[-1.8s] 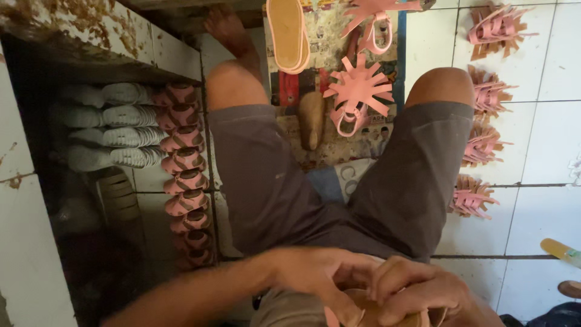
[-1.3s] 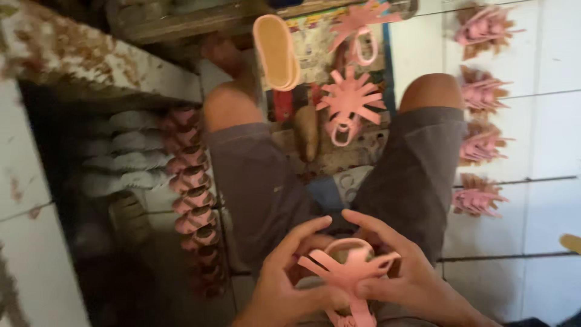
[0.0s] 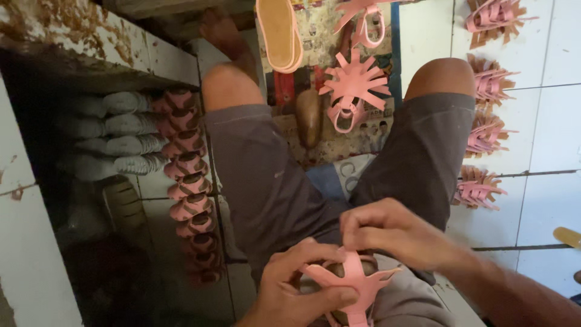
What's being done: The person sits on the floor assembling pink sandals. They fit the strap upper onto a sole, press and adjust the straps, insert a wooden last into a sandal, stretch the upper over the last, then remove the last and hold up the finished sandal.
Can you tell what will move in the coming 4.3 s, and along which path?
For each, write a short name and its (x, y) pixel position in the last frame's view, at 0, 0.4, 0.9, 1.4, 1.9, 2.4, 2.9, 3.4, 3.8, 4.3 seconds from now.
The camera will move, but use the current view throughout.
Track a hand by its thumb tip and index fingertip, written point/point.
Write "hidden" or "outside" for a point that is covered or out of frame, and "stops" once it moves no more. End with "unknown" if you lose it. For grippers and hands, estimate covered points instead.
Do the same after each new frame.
pink sandal on a wooden last: (352, 289) (354, 287) (360, 308) (340, 290) (325, 290) (330, 307) (339, 290) (341, 292) (364, 316) (372, 280)
left hand: (348, 299)/(342, 258) (349, 294)/(342, 259) (331, 316)/(350, 288) (327, 288)/(322, 253) (305, 293)/(302, 256) (319, 310)/(331, 284) (329, 298)/(329, 260) (336, 295)/(334, 260) (352, 320)/(359, 303) (362, 296)/(350, 267)
right hand: (348, 242)/(354, 256) (377, 268)/(364, 242) (397, 320)/(375, 292) (399, 256)/(346, 236) (350, 258)/(346, 257) (358, 275)/(310, 227) (375, 289)/(359, 256) (359, 261)/(359, 266) (382, 296)/(310, 236) (392, 298)/(374, 253)

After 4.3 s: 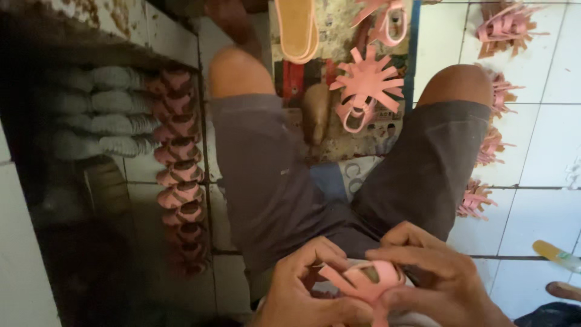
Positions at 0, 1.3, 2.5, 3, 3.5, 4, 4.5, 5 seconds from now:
pink sandal on a wooden last: (370, 289) (361, 300) (328, 239) (327, 186) (322, 194) (330, 176) (312, 192) (314, 184)
left hand: (361, 306)/(349, 274) (343, 269)/(347, 279) (326, 232)/(329, 218) (317, 183)/(327, 179) (339, 229)/(330, 183) (331, 208)/(319, 169) (299, 200)/(307, 182) (326, 209)/(315, 177)
right hand: (388, 308)/(374, 261) (384, 311)/(370, 231) (365, 268)/(376, 188) (347, 223)/(367, 182) (342, 232)/(364, 201) (361, 197)/(369, 163) (331, 226)/(347, 192) (331, 212)/(344, 179)

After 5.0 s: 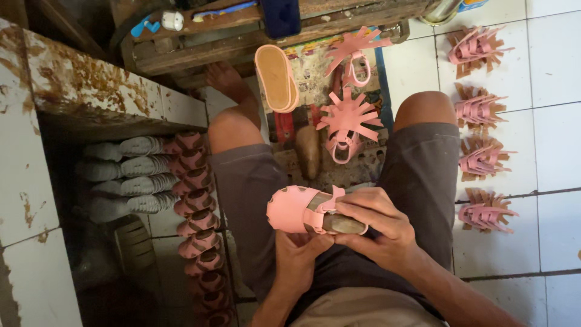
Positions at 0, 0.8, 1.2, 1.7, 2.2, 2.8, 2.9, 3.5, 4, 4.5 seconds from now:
pink sandal on a wooden last: (314, 213) (346, 154) (280, 186) (284, 190) (287, 193) (286, 194) (286, 195) (304, 215) (309, 219) (313, 215)
left hand: (329, 235)/(316, 207) (344, 192)/(326, 191) (285, 199)/(274, 190) (282, 196)/(272, 189) (280, 195)/(268, 194) (283, 199)/(277, 194) (286, 200)/(282, 197) (296, 236)/(289, 218) (295, 244)/(278, 237) (298, 243)/(284, 236)
right hand: (335, 238)/(339, 203) (373, 184)/(368, 175) (302, 201)/(290, 173) (286, 181)/(288, 174) (284, 171)/(271, 156) (288, 187)/(290, 180) (287, 192)/(284, 176) (301, 234)/(295, 199) (297, 207)/(287, 197) (300, 199)/(286, 187)

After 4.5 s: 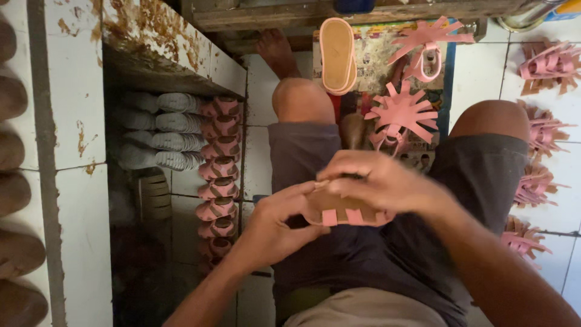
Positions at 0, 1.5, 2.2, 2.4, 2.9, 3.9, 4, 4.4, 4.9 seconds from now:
pink sandal on a wooden last: (345, 205) (352, 174) (382, 186) (345, 172) (341, 177) (345, 181) (360, 172) (396, 159) (373, 162)
left hand: (322, 230)/(310, 220) (318, 184)/(362, 182) (353, 214)/(334, 202) (328, 194)/(321, 181) (329, 195)/(322, 184) (335, 201)/(324, 184) (343, 199)/(325, 196) (367, 204)/(342, 154) (354, 191)/(353, 144)
right hand: (335, 187)/(323, 172) (342, 149)/(351, 146) (405, 201)/(384, 146) (358, 183)/(355, 145) (331, 165)/(325, 155) (371, 180)/(357, 159) (414, 162)/(421, 139) (371, 204)/(380, 154) (360, 211)/(366, 158)

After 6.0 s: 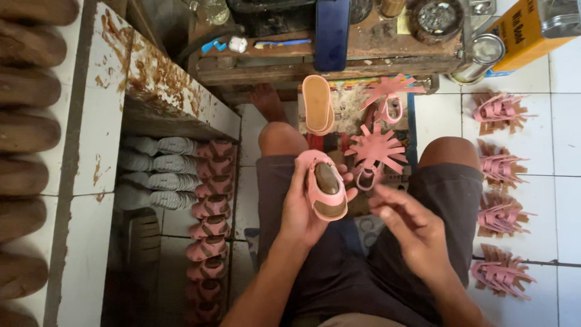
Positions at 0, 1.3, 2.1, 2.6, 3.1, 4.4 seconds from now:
pink sandal on a wooden last: (323, 185) (343, 212) (345, 239) (346, 205) (328, 200) (312, 169)
left hand: (298, 163)/(329, 161) (331, 201)/(341, 175) (312, 217)/(353, 205) (330, 227)/(303, 176) (310, 190)/(328, 165) (293, 182)/(296, 146)
right hand: (384, 212)/(378, 190) (364, 243)/(367, 213) (386, 234)/(389, 205) (365, 232)/(369, 185) (341, 228)/(338, 183) (332, 179)/(323, 151)

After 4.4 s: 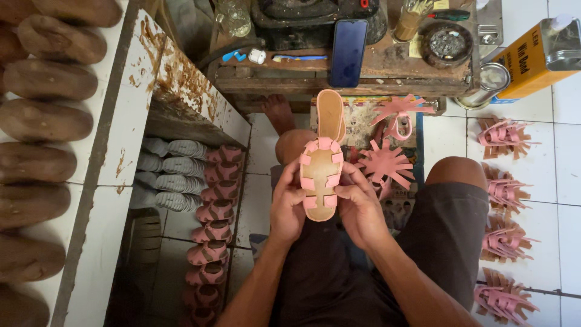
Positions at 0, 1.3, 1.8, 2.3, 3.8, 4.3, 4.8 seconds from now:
pink sandal on a wooden last: (320, 179) (324, 210) (331, 217) (332, 213) (326, 220) (334, 217) (278, 201)
left hand: (301, 190)/(306, 155) (326, 204)/(323, 182) (291, 194)/(287, 161) (301, 183)/(328, 170) (324, 219)/(328, 197) (317, 213)/(339, 186) (263, 200)/(265, 169)
right hand: (340, 189)/(332, 162) (341, 212)/(329, 185) (352, 240)/(348, 215) (372, 248)/(368, 242) (366, 235)/(356, 240) (367, 226)/(358, 211) (348, 200)/(349, 196)

